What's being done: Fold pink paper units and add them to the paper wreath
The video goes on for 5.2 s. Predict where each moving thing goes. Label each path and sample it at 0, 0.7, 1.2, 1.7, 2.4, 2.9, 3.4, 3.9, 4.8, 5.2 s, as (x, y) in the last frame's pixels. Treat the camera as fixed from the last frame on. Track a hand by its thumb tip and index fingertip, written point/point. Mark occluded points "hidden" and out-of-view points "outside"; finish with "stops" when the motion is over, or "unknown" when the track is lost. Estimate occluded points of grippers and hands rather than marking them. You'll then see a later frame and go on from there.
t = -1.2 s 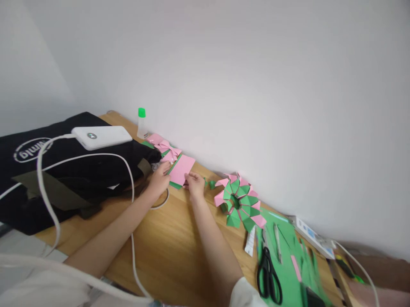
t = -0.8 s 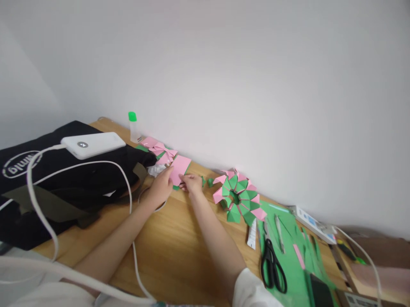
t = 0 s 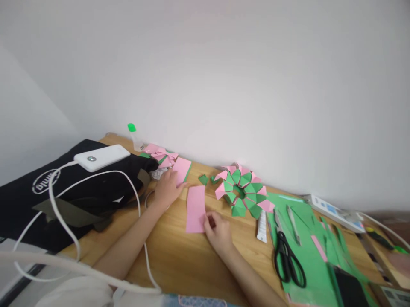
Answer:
pink paper sheet: (196, 209) (206, 219) (202, 219) (205, 236) (189, 182) (187, 184) (185, 187) (189, 190) (198, 200) (196, 200)
left hand: (183, 182)/(179, 173) (182, 183)/(182, 174) (201, 212)/(192, 221) (201, 232)/(203, 229) (193, 199)/(185, 196) unknown
right hand: (201, 215)/(202, 210) (210, 224)/(208, 221) (211, 231)/(208, 230) (210, 247)/(207, 233) (241, 224)/(235, 210) (260, 225)/(260, 216) (250, 217)/(246, 216) (249, 215)/(245, 228) (251, 218)/(250, 231) (260, 213)/(253, 226)

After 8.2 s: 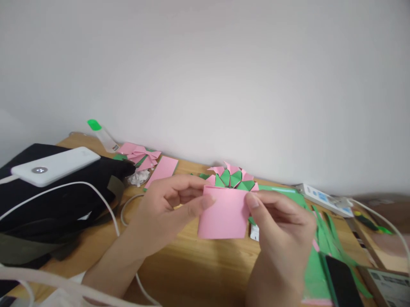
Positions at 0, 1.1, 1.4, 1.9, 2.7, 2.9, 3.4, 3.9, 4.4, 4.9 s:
pink paper sheet: (224, 213) (219, 206) (221, 224) (220, 227) (225, 228) (219, 222) (229, 196) (214, 207) (219, 201) (216, 214)
left hand: (217, 198)/(217, 190) (216, 187)/(216, 196) (221, 203)/(220, 214) (223, 208)/(214, 223) (216, 197)/(220, 210) (215, 192)/(213, 200) (222, 199)/(222, 191) (220, 202)/(211, 200) (204, 189)/(200, 200) (214, 199)/(222, 201)
right hand: (244, 197)/(246, 200) (235, 206)/(238, 221) (227, 201)/(225, 204) (232, 204)/(225, 212) (248, 206)/(244, 211) (241, 201)/(238, 209) (247, 187)/(243, 187) (222, 210)/(216, 188) (234, 192)/(237, 175) (218, 205)/(224, 185)

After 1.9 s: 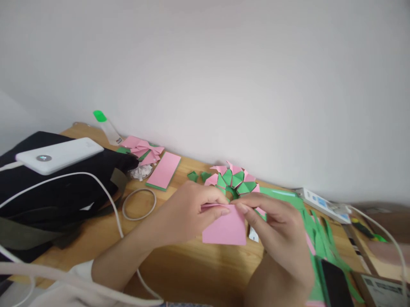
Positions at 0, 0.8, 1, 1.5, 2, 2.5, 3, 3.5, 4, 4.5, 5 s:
pink paper sheet: (225, 225) (231, 226) (224, 220) (235, 195) (221, 205) (226, 199) (222, 212) (218, 212) (219, 215) (219, 212) (220, 211)
left hand: (228, 207)/(218, 221) (222, 195)/(226, 208) (222, 190)/(220, 198) (229, 197)/(228, 190) (227, 201)/(218, 198) (212, 187)/(207, 197) (221, 197)/(228, 199) (227, 201)/(224, 207) (227, 200)/(227, 206) (227, 199)/(226, 207) (224, 196)/(226, 206)
right hand: (238, 203)/(231, 211) (253, 206)/(250, 211) (247, 201)/(244, 208) (253, 188)/(249, 187) (228, 208)/(223, 186) (241, 192)/(244, 174) (224, 204)/(231, 184) (231, 201)/(229, 199) (235, 199)/(231, 197) (234, 197)/(230, 195) (231, 199)/(229, 196)

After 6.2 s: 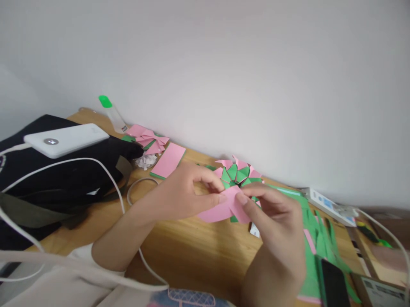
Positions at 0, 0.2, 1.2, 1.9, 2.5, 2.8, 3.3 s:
pink paper sheet: (225, 206) (219, 212) (220, 209) (229, 207) outside hidden hidden
left hand: (226, 196)/(226, 202) (227, 192)/(228, 201) (224, 186)/(227, 198) (214, 176)/(215, 188) (211, 218)/(216, 222) unknown
right hand: (237, 195)/(234, 199) (229, 199)/(227, 207) (236, 199)/(233, 197) (251, 203)/(251, 195) unknown

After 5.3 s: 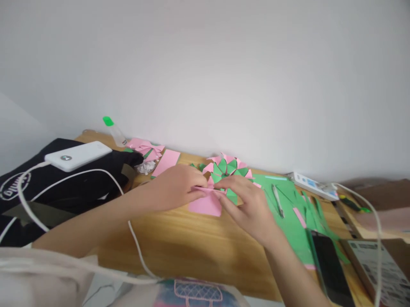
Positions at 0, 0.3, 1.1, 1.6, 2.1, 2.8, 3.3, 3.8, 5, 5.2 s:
pink paper sheet: (206, 202) (220, 188) (223, 181) (235, 184) (240, 173) (226, 175) (244, 176) (238, 198) (242, 192) (237, 201)
left hand: (209, 189)/(207, 195) (218, 170)/(221, 177) (215, 159)/(220, 169) (217, 152)/(223, 154) (223, 200)/(235, 135) (226, 148)/(225, 157) (227, 155)/(236, 151) (227, 200)/(236, 174) (228, 166)/(233, 159) (239, 169)/(235, 175)
right hand: (220, 193)/(216, 190) (235, 178)/(231, 179) (255, 172)/(252, 172) (258, 163)/(259, 166) (260, 154)/(261, 153) (236, 176)/(226, 171) (253, 172)/(246, 156) (267, 178)/(256, 157) (243, 168)/(241, 167) (235, 178)/(233, 186)

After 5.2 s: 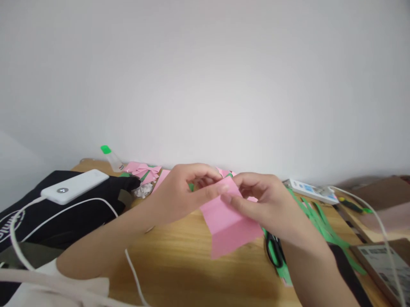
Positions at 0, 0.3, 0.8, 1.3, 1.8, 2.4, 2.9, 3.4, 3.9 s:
pink paper sheet: (229, 217) (231, 222) (235, 227) (235, 227) (233, 228) (232, 228) (232, 229) (231, 228) (226, 230)
left hand: (227, 186)/(226, 191) (225, 185)/(222, 194) (230, 188)/(223, 195) (232, 190)/(227, 193) (235, 191)/(227, 194) (237, 191)/(230, 194) (238, 193)/(230, 197) (232, 184)/(229, 194) (233, 184)/(232, 197)
right hand: (225, 194)/(225, 202) (226, 197)/(226, 207) (231, 198)/(232, 213) (231, 198)/(232, 212) (232, 198)/(230, 212) (233, 198)/(231, 212) (233, 199)/(232, 216) (233, 200)/(235, 219) (230, 202)/(239, 223)

